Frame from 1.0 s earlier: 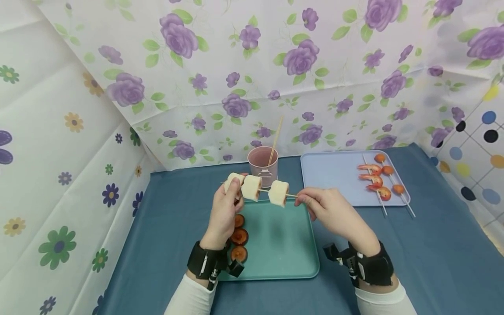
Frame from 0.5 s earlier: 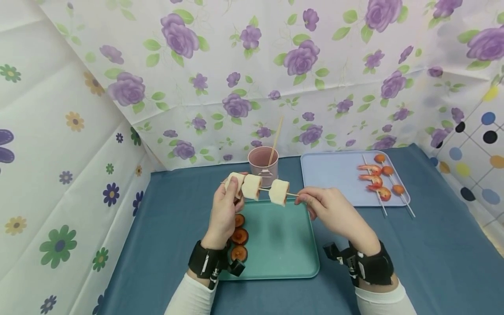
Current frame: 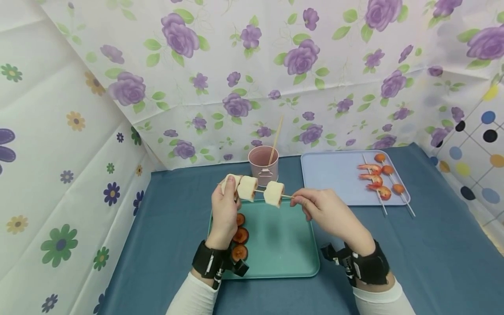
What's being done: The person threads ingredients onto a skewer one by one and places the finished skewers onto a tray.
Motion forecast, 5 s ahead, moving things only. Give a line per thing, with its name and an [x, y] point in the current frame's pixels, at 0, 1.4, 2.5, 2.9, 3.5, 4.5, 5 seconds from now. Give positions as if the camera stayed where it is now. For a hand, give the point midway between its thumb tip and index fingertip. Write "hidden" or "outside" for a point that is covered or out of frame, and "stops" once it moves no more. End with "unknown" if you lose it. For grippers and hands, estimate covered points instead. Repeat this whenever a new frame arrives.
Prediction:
wooden skewer with white cubes: [261, 192] [350, 165] [354, 178] stops
white food cube: [231, 184] [336, 152] [347, 160] stops
left hand: [234, 179] [241, 177] [243, 178] [245, 178] [242, 177] [244, 155] [249, 152]
right hand: [289, 201] [357, 182] [354, 198] [353, 200] [358, 189] [285, 149] [277, 141]

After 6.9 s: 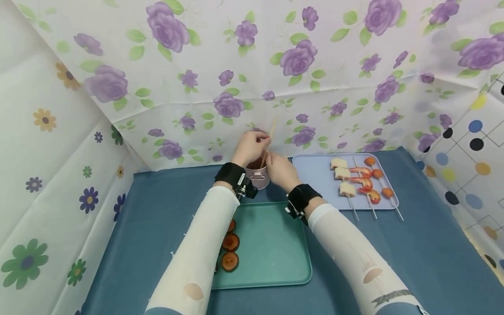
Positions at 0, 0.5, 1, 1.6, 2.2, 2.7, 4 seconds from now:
wooden skewer: [269, 142] [270, 141] [265, 145] [243, 147] [216, 159] [240, 190] [277, 164]
left hand: [267, 138] [266, 140] [263, 138] [235, 135] [203, 155] [222, 183] [237, 249]
right hand: [263, 157] [263, 157] [263, 157] [262, 158] [280, 162] [276, 203] [305, 193]

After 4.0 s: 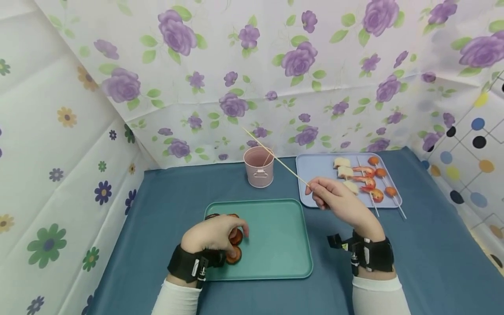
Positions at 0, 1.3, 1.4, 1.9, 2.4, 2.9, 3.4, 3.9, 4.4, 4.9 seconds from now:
wooden skewer: [278, 160] [283, 156] [283, 156] [272, 164] [254, 197] [254, 201] [251, 197] [230, 188] stops
round brown mushroom: [234, 255] [237, 253] [242, 250] [229, 194] [210, 180] [212, 187] [220, 184] [241, 194] [251, 199] [251, 201]
left hand: [240, 242] [239, 249] [243, 247] [233, 191] [208, 170] [213, 175] [221, 178] [247, 192] [257, 198] [254, 194]
right hand: [306, 188] [311, 187] [310, 187] [302, 194] [292, 216] [291, 217] [285, 218] [266, 211] [258, 212] [256, 213]

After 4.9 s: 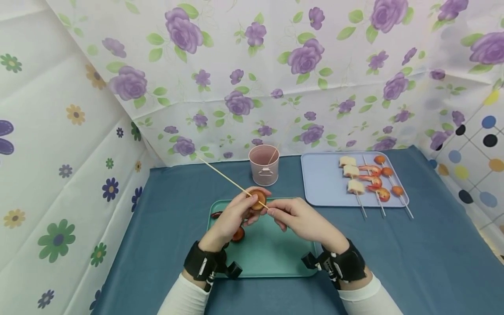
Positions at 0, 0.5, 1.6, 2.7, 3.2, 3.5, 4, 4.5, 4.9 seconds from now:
wooden skewer: [234, 183] [236, 185] [252, 169] [256, 165] [255, 165] [254, 167] [251, 170] [246, 186] [245, 189]
round brown mushroom: [257, 199] [257, 199] [273, 186] [277, 185] [277, 185] [277, 186] [274, 188] [275, 197] [275, 200]
round brown mushroom: [238, 234] [238, 234] [238, 234] [237, 235] [242, 230] [241, 216] [225, 183] [210, 177] [203, 176]
left hand: [260, 192] [262, 194] [246, 206] [238, 237] [244, 230] [246, 216] [230, 176] [210, 168] [201, 167]
right hand: [262, 211] [264, 210] [277, 199] [281, 196] [280, 197] [280, 198] [279, 200] [281, 205] [282, 207]

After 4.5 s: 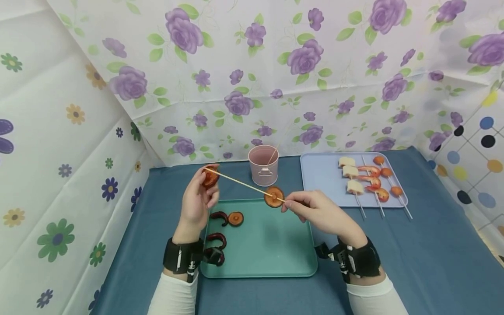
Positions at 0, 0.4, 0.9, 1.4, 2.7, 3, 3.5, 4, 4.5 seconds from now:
round brown mushroom: [209, 177] [203, 175] [202, 176] [211, 177] [247, 190] [245, 188] [247, 188] [247, 189] [253, 183]
left hand: [209, 168] [201, 167] [201, 167] [211, 168] [246, 181] [244, 180] [244, 179] [243, 179] [240, 182]

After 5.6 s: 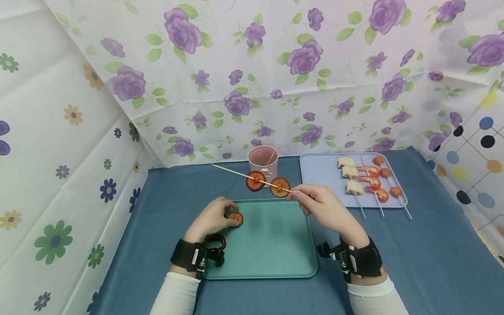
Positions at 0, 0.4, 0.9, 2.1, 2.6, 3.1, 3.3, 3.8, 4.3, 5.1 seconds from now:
wooden skewer: [253, 179] [252, 179] [252, 179] [251, 177] [250, 182] [254, 182] [251, 181] [251, 179] [255, 178] [302, 162]
round brown mushroom: [280, 187] [280, 187] [279, 188] [281, 187] [280, 190] [281, 189] [280, 190] [279, 188] [283, 185] [325, 176]
round brown mushroom: [256, 181] [255, 181] [255, 181] [257, 181] [256, 185] [257, 184] [255, 184] [254, 182] [258, 180] [303, 165]
round brown mushroom: [235, 219] [235, 219] [237, 215] [206, 170] [208, 170] [215, 171] [221, 172] [228, 174] [232, 174] [281, 152]
left hand: [237, 215] [238, 217] [240, 212] [204, 162] [205, 161] [212, 161] [218, 163] [224, 163] stops
right hand: [286, 194] [286, 194] [286, 194] [288, 194] [287, 197] [287, 197] [286, 197] [285, 195] [288, 192] [328, 185]

